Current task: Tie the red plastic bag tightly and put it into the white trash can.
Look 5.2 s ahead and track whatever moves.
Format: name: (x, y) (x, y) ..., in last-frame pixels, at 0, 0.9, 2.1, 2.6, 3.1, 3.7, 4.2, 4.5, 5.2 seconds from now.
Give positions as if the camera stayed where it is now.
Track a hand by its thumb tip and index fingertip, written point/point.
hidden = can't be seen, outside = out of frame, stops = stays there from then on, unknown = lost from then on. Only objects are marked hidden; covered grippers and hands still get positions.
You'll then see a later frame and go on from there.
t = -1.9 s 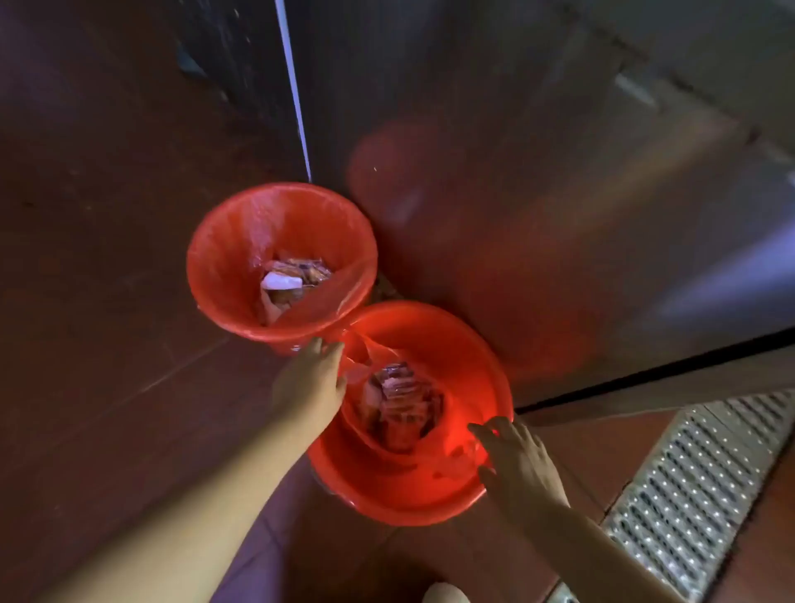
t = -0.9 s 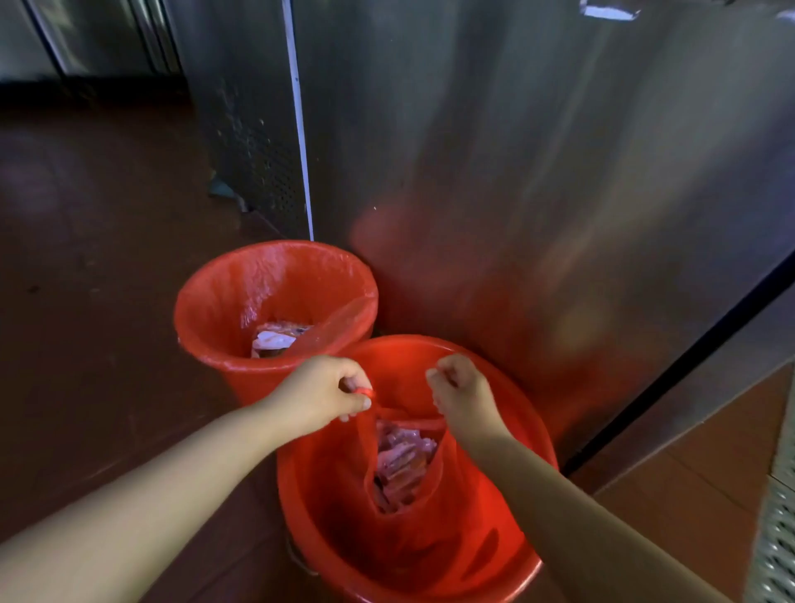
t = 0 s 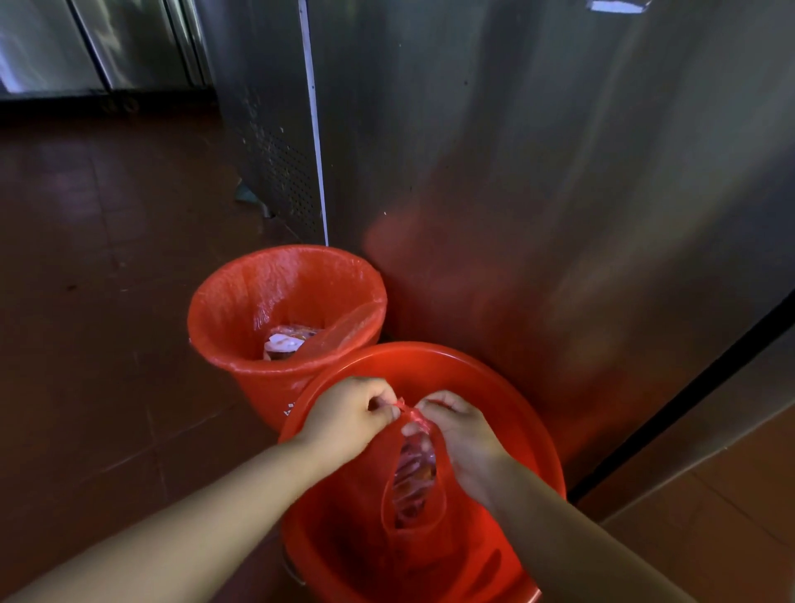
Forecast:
red plastic bag: (416, 497) (418, 508) (410, 463) (391, 486) (397, 528) (340, 515) stops
red plastic bag: (292, 321) (292, 321) (292, 321) (292, 321) (292, 321) (266, 327) (88, 448) (73, 480) (79, 495)
red plastic bucket: (287, 321) (287, 321) (287, 321) (287, 321) (287, 321) (270, 335) (77, 454) (10, 513) (10, 513)
left hand: (398, 410)/(395, 415) (411, 439)/(420, 436) (318, 312)/(315, 325) (284, 370)/(286, 378) (332, 411)/(330, 418) (254, 383)/(251, 364) (50, 562)/(63, 535) outside outside
right hand: (415, 411)/(413, 410) (423, 430)/(441, 427) (512, 326)/(521, 352) (497, 378)/(506, 408) (443, 427)/(465, 453) (379, 406)/(389, 437) (224, 408)/(230, 434) (188, 411)/(205, 390) (139, 396)/(156, 406)

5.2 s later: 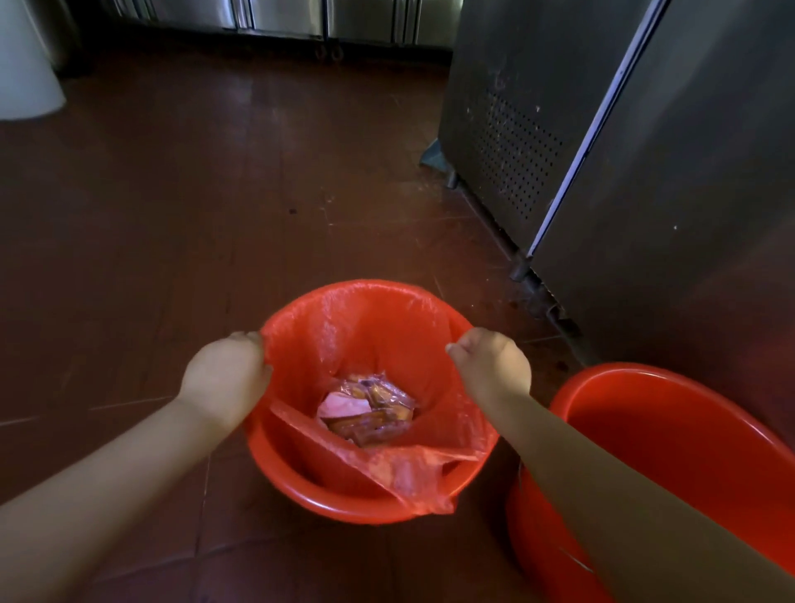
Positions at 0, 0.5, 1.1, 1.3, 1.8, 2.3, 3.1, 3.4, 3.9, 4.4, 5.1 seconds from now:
red plastic bag: (370, 400) (358, 420) (419, 414) (447, 425) (485, 427) (513, 431) (547, 405) (499, 383) (402, 376) (362, 393) (373, 403)
left hand: (259, 362)/(247, 355) (313, 448)/(317, 432) (306, 297)/(304, 298) (352, 272)/(353, 279) (371, 247)/(384, 253) (404, 286)/(421, 286) (391, 279)/(408, 274) (399, 284)/(416, 281) (364, 284)/(377, 277) (373, 323)/(378, 329) (396, 354)/(415, 348)
right hand: (450, 341)/(459, 355) (392, 350)/(385, 356) (516, 410)/(517, 402) (534, 397)/(552, 418) (555, 258)/(574, 259) (544, 381)/(553, 392) (553, 319)/(568, 337) (484, 276)/(479, 268) (384, 299)/(370, 316) (399, 316)/(396, 316) (409, 347)/(417, 342)

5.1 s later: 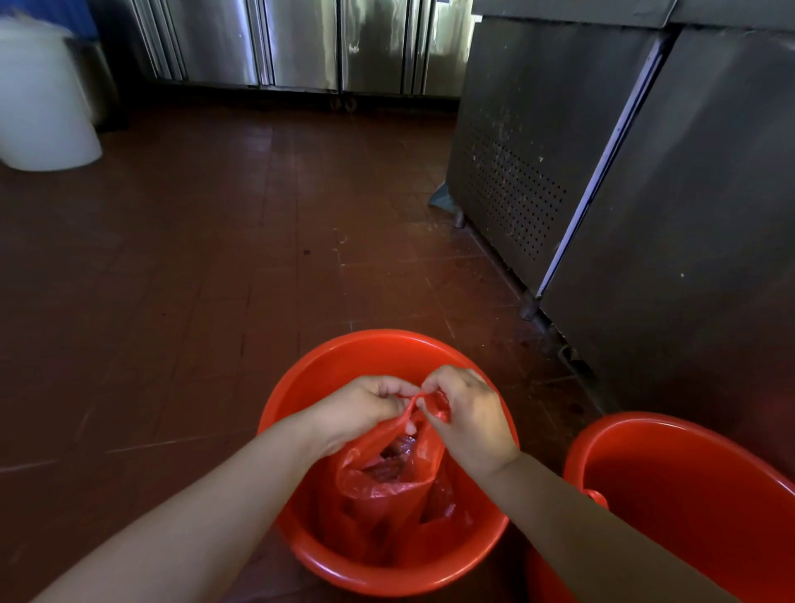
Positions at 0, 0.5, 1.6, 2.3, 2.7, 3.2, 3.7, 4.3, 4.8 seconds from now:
red plastic bag: (596, 500) (596, 500) (596, 500) (596, 500) (596, 500) (596, 500) (673, 581) outside hidden
red plastic bag: (391, 487) (386, 471) (404, 425) (398, 499) (411, 508) (396, 480) (413, 471) (521, 359) hidden
left hand: (407, 407)/(427, 401) (318, 381)/(307, 381) (255, 287)/(253, 292) (349, 365)/(336, 377) (435, 448)/(443, 448) (462, 509)/(469, 512) (482, 446)/(483, 456) (467, 280)/(452, 291) unknown
right hand: (421, 401)/(429, 396) (458, 396)/(470, 410) (561, 324)/(569, 352) (522, 390)/(517, 405) (525, 403)/(520, 418) (683, 473)/(685, 491) (596, 506)/(603, 510) outside unknown

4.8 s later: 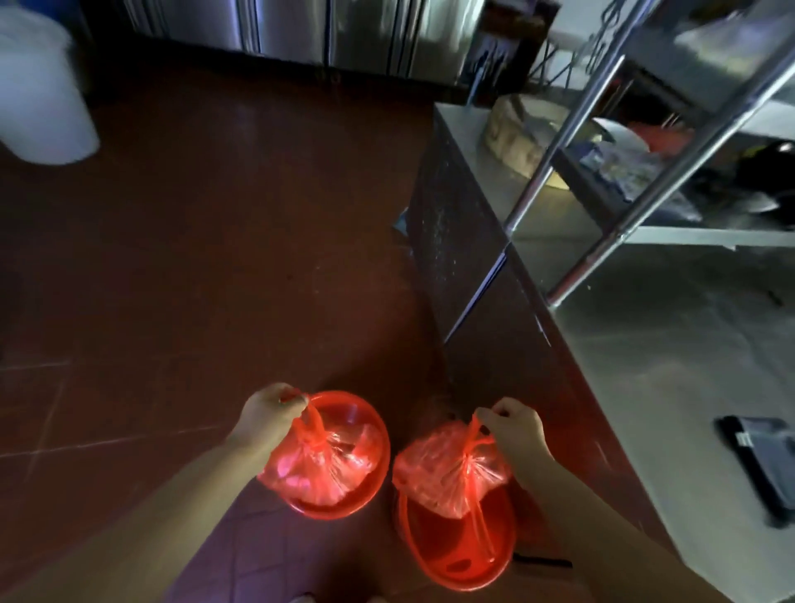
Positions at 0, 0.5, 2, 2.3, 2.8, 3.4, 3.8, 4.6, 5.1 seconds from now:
red plastic bag: (451, 470) (326, 390) (90, 77) (72, 31) (74, 17) (7, 38) (15, 88) (56, 126) (22, 111)
red plastic bag: (320, 460) (212, 446) (64, 182) (71, 143) (66, 102) (85, 117) (51, 159) (90, 173) (72, 153)
white trash can lid: (27, 30) (27, 30) (27, 30) (27, 30) (27, 30) (27, 30) (27, 30) (3, 28) (5, 5)
left hand: (302, 402)/(301, 411) (142, 363)/(143, 371) outside outside outside outside outside (9, 57)/(7, 53) outside
right hand: (476, 415)/(488, 427) (315, 325)/(329, 333) (45, 3)/outside outside outside outside (4, 10)/(8, 13) (36, 33)/(27, 28) outside

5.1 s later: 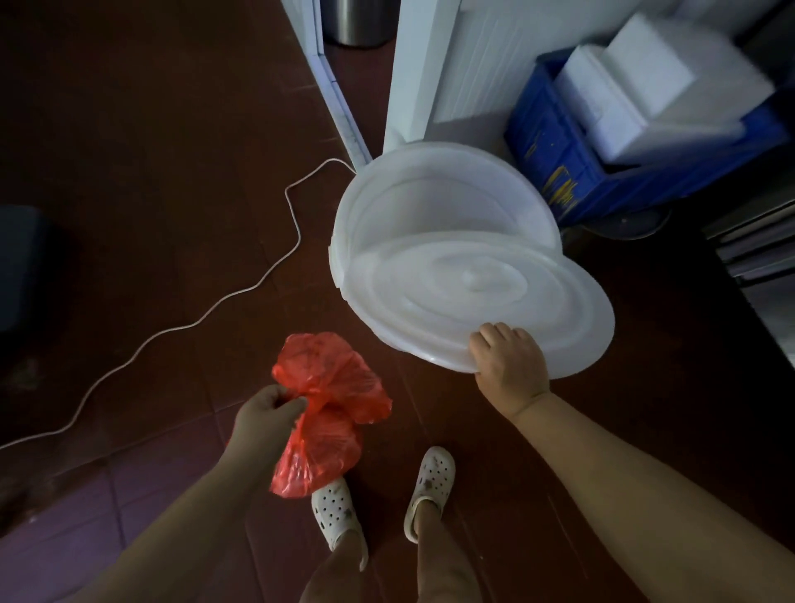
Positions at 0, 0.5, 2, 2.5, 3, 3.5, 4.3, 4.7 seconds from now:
red plastic bag: (333, 375) (298, 318) (451, 309) (451, 309) hidden hidden hidden hidden
red plastic bag: (317, 450) (251, 411) (407, 298) (407, 298) hidden hidden hidden hidden
white trash can lid: (478, 302) (584, 276) (605, 170) (548, 221) (449, 238) (456, 238) (455, 232) (454, 231)
left hand: (303, 403)/(303, 402) (170, 263)/(171, 267) (487, 182)/(486, 177) (470, 195)/(451, 194) (363, 280)/(358, 260) (371, 294)/(352, 267) (382, 279)/(345, 259) (380, 286)/(347, 265)
right hand: (495, 350)/(483, 356) (621, 313)/(623, 317) (644, 241)/(663, 229) (548, 299)/(553, 275) (420, 348)/(434, 321) (425, 349)/(428, 321) (406, 330)/(413, 306) (415, 336)/(418, 310)

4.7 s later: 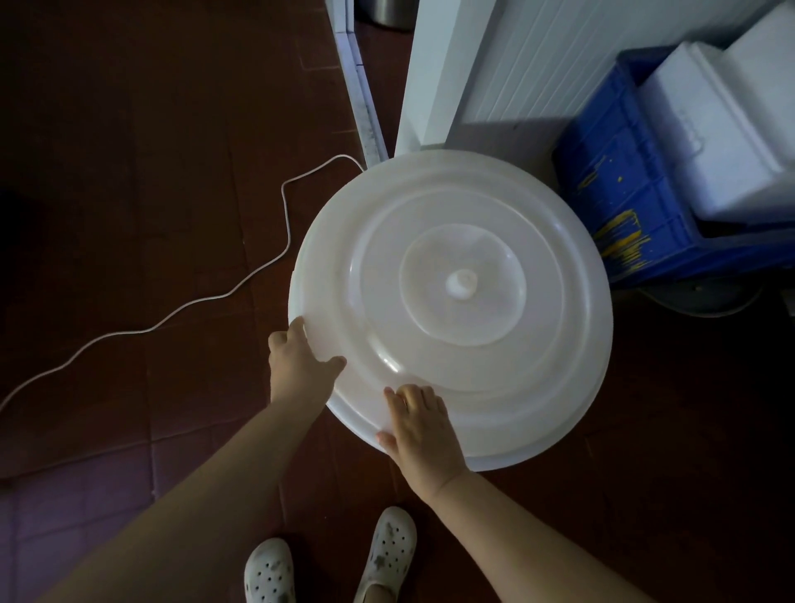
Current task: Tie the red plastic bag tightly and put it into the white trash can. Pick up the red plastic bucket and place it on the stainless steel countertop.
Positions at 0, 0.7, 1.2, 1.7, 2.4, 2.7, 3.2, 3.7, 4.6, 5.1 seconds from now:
white trash can lid: (456, 302) (425, 357) (425, 357) hidden hidden hidden hidden hidden hidden hidden
left hand: (341, 356)/(300, 316) outside unknown
right hand: (377, 442)/(388, 401) (186, 508)/(205, 493) unknown

